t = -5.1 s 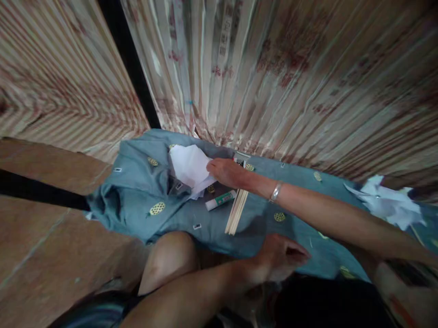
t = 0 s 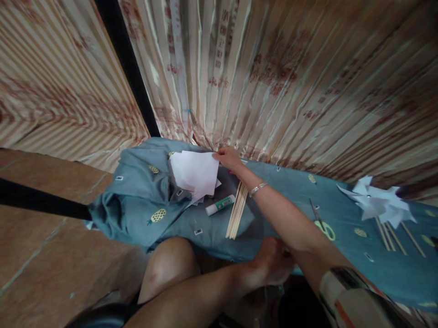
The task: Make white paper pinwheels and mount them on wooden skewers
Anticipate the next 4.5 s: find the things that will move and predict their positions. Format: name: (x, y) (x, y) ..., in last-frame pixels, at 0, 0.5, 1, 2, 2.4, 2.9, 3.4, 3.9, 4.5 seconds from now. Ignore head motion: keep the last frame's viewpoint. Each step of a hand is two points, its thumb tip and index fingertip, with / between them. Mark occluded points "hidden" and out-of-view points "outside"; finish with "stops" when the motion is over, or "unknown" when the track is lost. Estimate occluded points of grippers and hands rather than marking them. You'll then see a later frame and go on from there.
white square paper sheet: (199, 172) (197, 171) (206, 160) (279, 221) (275, 221) (278, 212) (267, 208) stops
right hand: (213, 154)/(213, 159) (214, 154)/(213, 154) (235, 143)/(230, 149) (320, 224)/(313, 215) (309, 255)/(294, 223) (298, 212)/(294, 212) (284, 204)/(282, 203) (284, 203)/(283, 204) (283, 204)/(282, 198)

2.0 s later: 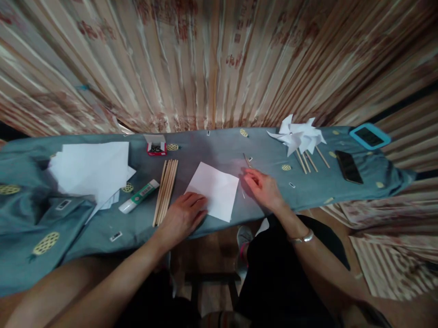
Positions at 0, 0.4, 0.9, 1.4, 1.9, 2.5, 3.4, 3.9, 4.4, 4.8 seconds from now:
white square paper sheet: (213, 190) (213, 190) (208, 181) (203, 180) (203, 179) (203, 179) (207, 180) (208, 182) (211, 190) (211, 191)
left hand: (205, 210)/(209, 203) (204, 212)/(207, 201) (198, 200)/(197, 180) (213, 223)/(214, 198) (213, 225)/(211, 198) (213, 226)/(210, 197) (208, 234)/(201, 204) (204, 233)/(195, 210) (207, 229)/(208, 208) (199, 211)/(199, 195)
right hand: (245, 179)/(242, 172) (239, 210)/(222, 188) (221, 177)/(219, 177) (215, 172)/(213, 172) (215, 171)/(214, 172) (213, 172)/(213, 166) (238, 179)/(239, 163) (242, 175)/(238, 161) (208, 192)/(213, 167) (212, 182)/(213, 166)

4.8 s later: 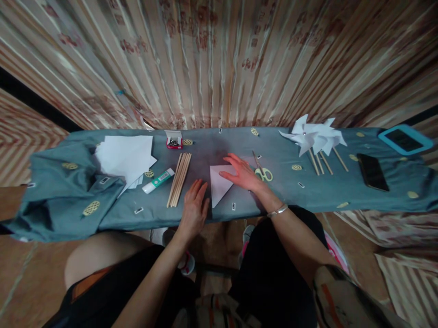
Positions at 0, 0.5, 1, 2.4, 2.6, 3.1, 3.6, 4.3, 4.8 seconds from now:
white square paper sheet: (219, 182) (223, 186) (226, 183) (231, 187) (231, 186) (230, 182) stops
left hand: (207, 198)/(208, 184) (214, 201)/(212, 187) (212, 210)/(220, 192) (219, 193)/(219, 190) (218, 191)/(218, 176) (234, 216)/(236, 193) stops
right hand: (220, 174)/(222, 160) (231, 175)/(225, 174) (242, 174)/(243, 174) (246, 196)/(243, 199) (245, 194)/(243, 193) (244, 190)/(243, 184) (244, 189)/(240, 186) (245, 189)/(242, 185) (236, 192)/(237, 181)

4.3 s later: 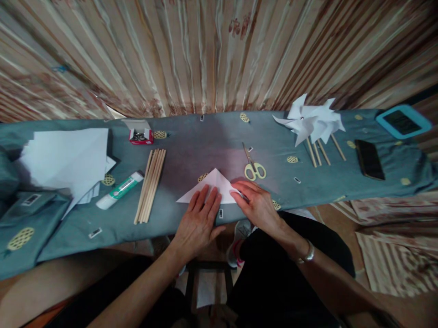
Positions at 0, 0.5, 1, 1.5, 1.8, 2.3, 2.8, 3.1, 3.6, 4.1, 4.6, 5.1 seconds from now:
white square paper sheet: (216, 184) (214, 184) (214, 185) (216, 190) (215, 191) (214, 191) (216, 190) (215, 192) (211, 192) (201, 202) (201, 191) (190, 182)
left hand: (223, 227)/(221, 197) (225, 226)/(220, 197) (223, 224)/(219, 197) (192, 231)/(188, 203) (190, 234)/(184, 207) (189, 233)/(185, 207) (197, 232)/(195, 207) (191, 233)/(190, 209) (200, 255)/(198, 227) (174, 199)/(181, 194) (182, 183)/(182, 182) (162, 173)/(163, 172)
right hand: (233, 193)/(230, 187) (223, 197)/(224, 183) (226, 199)/(232, 182) (248, 198)/(251, 183) (251, 198)/(249, 184) (247, 209)/(245, 188) (214, 222)/(210, 203) (249, 218)/(249, 201) (221, 185)/(222, 163) (222, 217)/(210, 223) (217, 217)/(202, 206) (249, 172)/(254, 163)

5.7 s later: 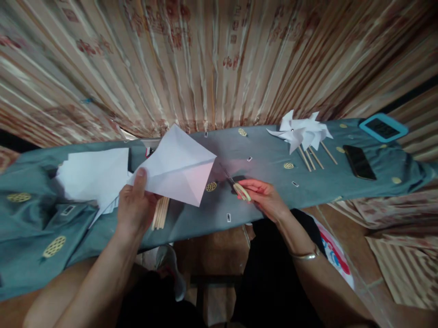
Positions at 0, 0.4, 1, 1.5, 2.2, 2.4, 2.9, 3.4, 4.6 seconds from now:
white square paper sheet: (179, 169) (163, 160) (178, 165) (178, 165) (177, 166) (177, 166) (177, 167) (178, 168) (186, 171)
scissors with pale yellow-green handles: (233, 183) (220, 211) (210, 215) stops
left hand: (146, 166)/(155, 165) (125, 164)/(138, 159) (144, 166)/(154, 160) (146, 167)/(156, 161) (142, 168)/(152, 161) (142, 168)/(151, 160) (142, 168)/(151, 161) (145, 169)/(153, 163) (157, 173)/(165, 169)
right hand: (241, 192)/(238, 185) (227, 218)/(208, 212) (215, 227)/(197, 216) (214, 226)/(197, 216) (208, 232)/(197, 217) (207, 233)/(198, 217) (205, 227)/(198, 219) (205, 226)/(200, 220) (206, 223)/(202, 216)

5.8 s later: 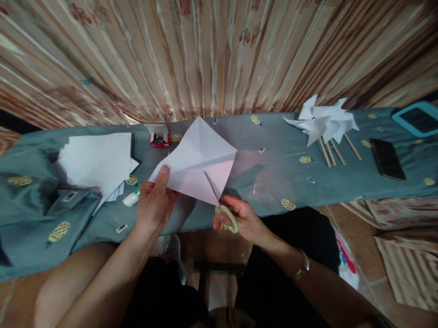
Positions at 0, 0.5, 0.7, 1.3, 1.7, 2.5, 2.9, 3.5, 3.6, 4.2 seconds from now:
white square paper sheet: (199, 164) (201, 165) (202, 165) (202, 165) (176, 152) (212, 200) (220, 172) (174, 161) (165, 159) (180, 164)
scissors with pale yellow-green handles: (220, 204) (221, 204) (221, 204) (221, 204) (222, 218) (247, 181) (254, 170) (230, 202) (226, 207) (225, 212)
left hand: (169, 164)/(175, 161) (177, 164)/(178, 162) (177, 164)/(178, 163) (177, 165)/(178, 164) (147, 156)/(149, 156) (190, 173)/(194, 179) (218, 199)/(216, 183) (185, 175)/(177, 164) (177, 171)/(169, 158) (191, 178)/(178, 156)
right hand: (214, 216)/(212, 206) (216, 214)/(214, 210) (215, 214)/(213, 209) (216, 215)/(214, 213) (220, 234)/(212, 227) (234, 197)/(236, 185) (236, 180)/(243, 171) (221, 215)/(221, 206) (220, 226)/(220, 215) (219, 230)/(220, 222)

